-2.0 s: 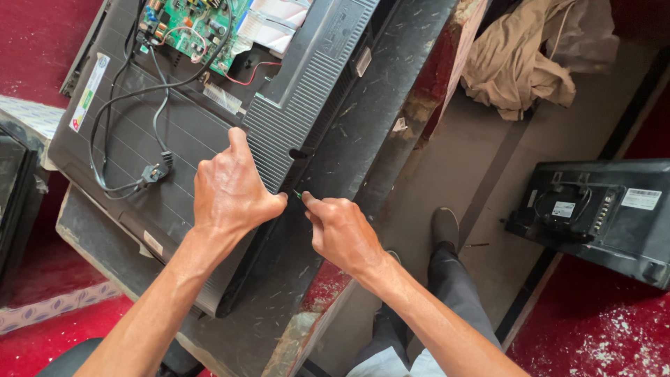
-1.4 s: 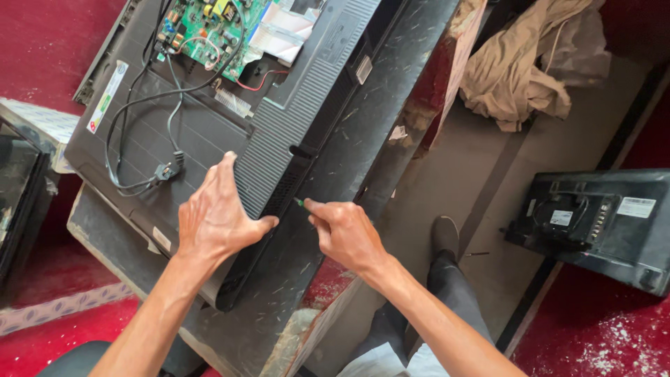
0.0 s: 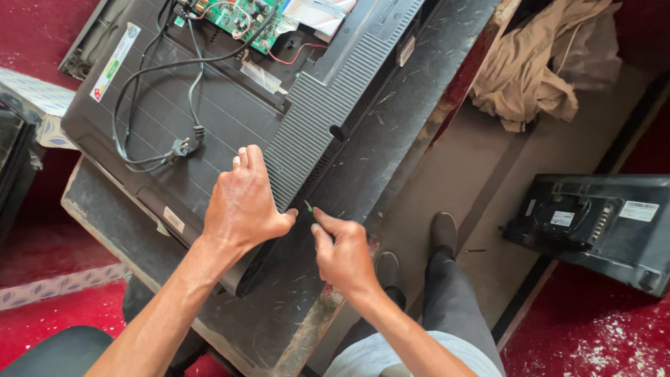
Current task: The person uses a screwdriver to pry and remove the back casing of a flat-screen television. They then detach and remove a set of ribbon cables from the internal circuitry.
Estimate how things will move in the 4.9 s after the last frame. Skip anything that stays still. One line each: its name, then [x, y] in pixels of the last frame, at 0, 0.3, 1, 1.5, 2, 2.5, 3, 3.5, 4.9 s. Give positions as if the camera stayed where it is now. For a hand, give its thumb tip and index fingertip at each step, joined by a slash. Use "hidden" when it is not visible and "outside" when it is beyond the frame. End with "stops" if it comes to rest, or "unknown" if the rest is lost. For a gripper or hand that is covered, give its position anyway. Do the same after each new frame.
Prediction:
slim green tester screwdriver: [311, 210] [309, 209] [331, 215] [326, 211] [315, 198] [327, 192] [332, 196] [329, 182] [323, 200]
long black ribbed TV back cover panel: [371, 40] [372, 37] [374, 19] [377, 22] [370, 23] outside [403, 3] outside outside
left hand: [295, 210]/[258, 167] [293, 211]/[255, 171] [281, 222]/[242, 183] [280, 222]/[244, 181] [282, 210]/[248, 172] [284, 201]/[252, 169] [293, 213]/[259, 172] [292, 211]/[259, 171] [288, 206]/[255, 170]
right hand: [317, 231]/[312, 214] [314, 247]/[315, 208] [328, 219]/[319, 198] [328, 219]/[320, 198] [326, 212]/[316, 192] [348, 197]/[333, 186] [353, 200]/[339, 190] [354, 176]/[362, 164] [367, 194]/[325, 194]

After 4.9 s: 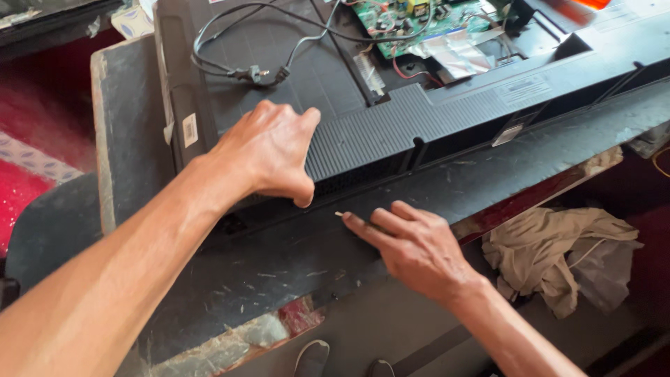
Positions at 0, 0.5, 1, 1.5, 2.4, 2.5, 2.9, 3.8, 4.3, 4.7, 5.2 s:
slim green tester screwdriver: [341, 215] [432, 293] [603, 237] outside outside stops
green-handled screwdriver with long metal shaft: hidden hidden outside outside outside outside outside outside outside outside [576, 69]
long black ribbed TV back cover panel: [513, 103] [492, 111] [516, 90] stops
left hand: [295, 199]/[292, 143] [279, 192]/[287, 120] [282, 207]/[275, 136] [287, 171]/[285, 159] [334, 180]/[333, 125] [344, 168]/[344, 112] [345, 159]/[345, 109] [317, 210]/[301, 165] [325, 234]/[302, 163] [452, 135]/[415, 63] [378, 152]/[334, 37]
right hand: [379, 244]/[343, 212] [462, 309]/[461, 290] [648, 252]/[652, 232] outside outside outside outside/[629, 1] outside outside outside [616, 40]/[589, 15]

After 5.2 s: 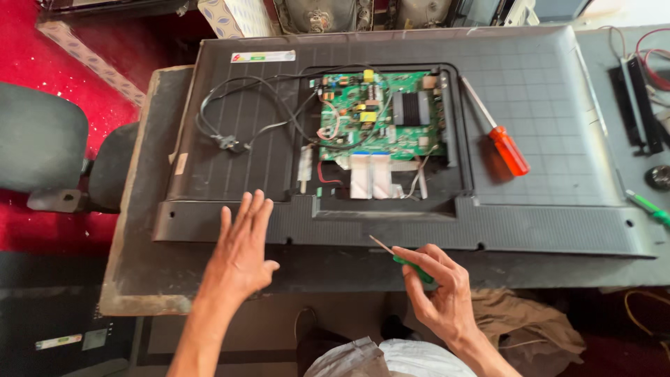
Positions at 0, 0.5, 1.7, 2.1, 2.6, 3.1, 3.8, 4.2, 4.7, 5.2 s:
green-handled screwdriver with long metal shaft: [403, 261] [321, 282] [273, 296] [250, 306] [246, 311] [253, 289] [314, 299] [316, 300] [317, 293] [319, 295]
long black ribbed TV back cover panel: [385, 230] [385, 230] [382, 236] [379, 241] [378, 240] [376, 235] [400, 241] [410, 234] stops
left hand: [276, 264]/[269, 196] [214, 261]/[233, 210] [221, 265]/[233, 227] [222, 266]/[232, 233] [225, 266]/[235, 235] [224, 265]/[237, 227] [245, 260]/[254, 229] [268, 251]/[276, 225] [268, 256]/[272, 227] [267, 257]/[274, 224]
right hand: [407, 265]/[397, 245] [313, 282]/[317, 272] [262, 293]/[269, 291] [241, 298]/[243, 294] [235, 300]/[235, 297] [239, 284]/[243, 281] [302, 287]/[306, 284] [310, 291]/[311, 286] [311, 287]/[315, 282] [314, 291]/[318, 285]

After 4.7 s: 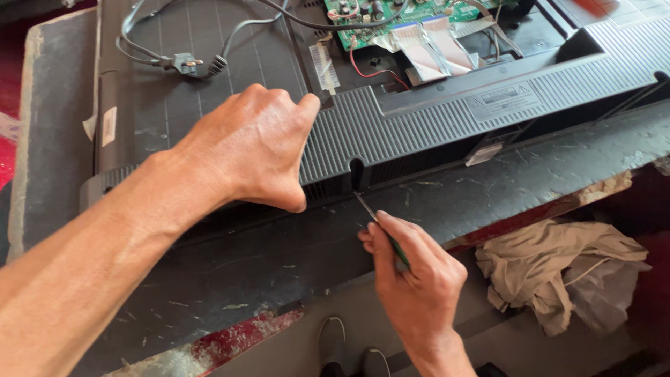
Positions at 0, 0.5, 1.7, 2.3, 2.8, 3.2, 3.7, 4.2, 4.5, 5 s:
green-handled screwdriver with long metal shaft: [386, 234] [390, 236] [434, 206] [534, 66] [544, 66] [535, 64] [529, 69] [561, 44] [579, 40] [572, 41]
long black ribbed TV back cover panel: [498, 113] [493, 114] [465, 116] [462, 129] [467, 125] [462, 128] [460, 133] [463, 132] [461, 130] [457, 132]
left hand: [285, 189]/[283, 135] [283, 195]/[283, 131] [314, 187]/[286, 107] [301, 164]/[302, 118] [306, 166]/[306, 117] [306, 168]/[302, 118] [304, 169]/[302, 117] [306, 177]/[293, 122] [311, 188]/[295, 121] [305, 180]/[296, 122]
right hand: [376, 225]/[381, 212] [380, 231]/[386, 217] [435, 226]/[428, 200] [530, 160]/[531, 79] [526, 157]/[538, 79] [531, 158]/[534, 81] [565, 145]/[535, 90] [583, 157]/[547, 55] [588, 152]/[564, 38] [582, 137]/[571, 47]

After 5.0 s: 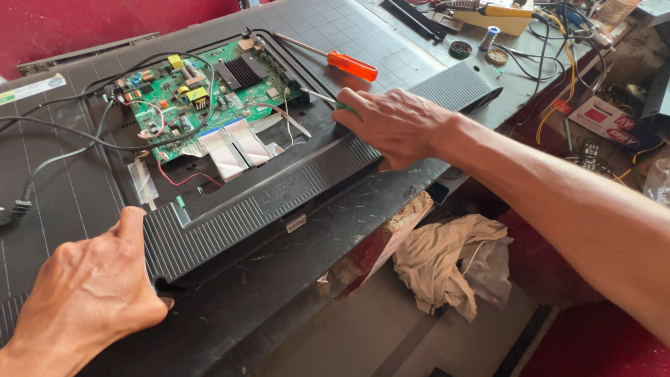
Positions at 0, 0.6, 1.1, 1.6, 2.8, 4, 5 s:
green-handled screwdriver with long metal shaft: [340, 104] [333, 103] [320, 137] [319, 139] [173, 202] [156, 194] [508, 73]
long black ribbed TV back cover panel: [281, 195] [281, 194] [280, 196] [282, 200] [294, 177] [292, 166] [298, 196]
left hand: [150, 285]/[123, 234] [162, 291]/[119, 234] [147, 282]/[123, 232] [139, 279]/[124, 238] [131, 306]/[106, 259] [122, 310]/[93, 246] [153, 304]/[132, 234]
right hand: [383, 167]/[340, 109] [389, 160]/[340, 116] [363, 176]/[336, 148] [360, 183]/[331, 148] [240, 265]/[209, 206] [232, 255]/[199, 196] [514, 93]/[514, 81]

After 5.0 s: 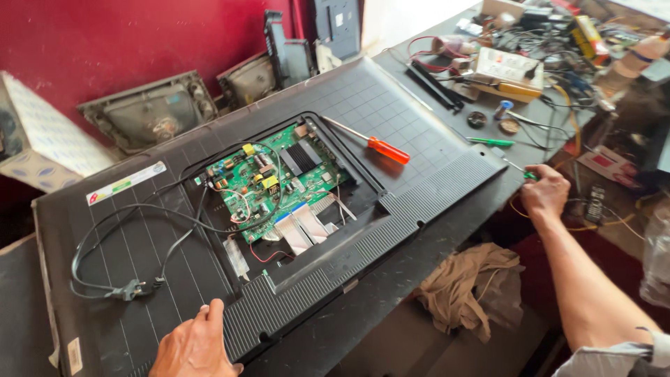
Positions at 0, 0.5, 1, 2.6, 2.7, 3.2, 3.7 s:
green-handled screwdriver with long metal shaft: [527, 174] [511, 171] stops
long black ribbed TV back cover panel: [341, 266] [337, 287] [336, 276] [303, 237] stops
left hand: [235, 367]/[216, 305] outside/[206, 313] outside/[200, 310] outside outside outside outside
right hand: [531, 177]/[531, 166] [527, 156]/[521, 146] [453, 215]/[421, 170] [437, 220]/[452, 210] [429, 252]/[442, 255] [395, 300]/[405, 303] [391, 289]/[399, 295]

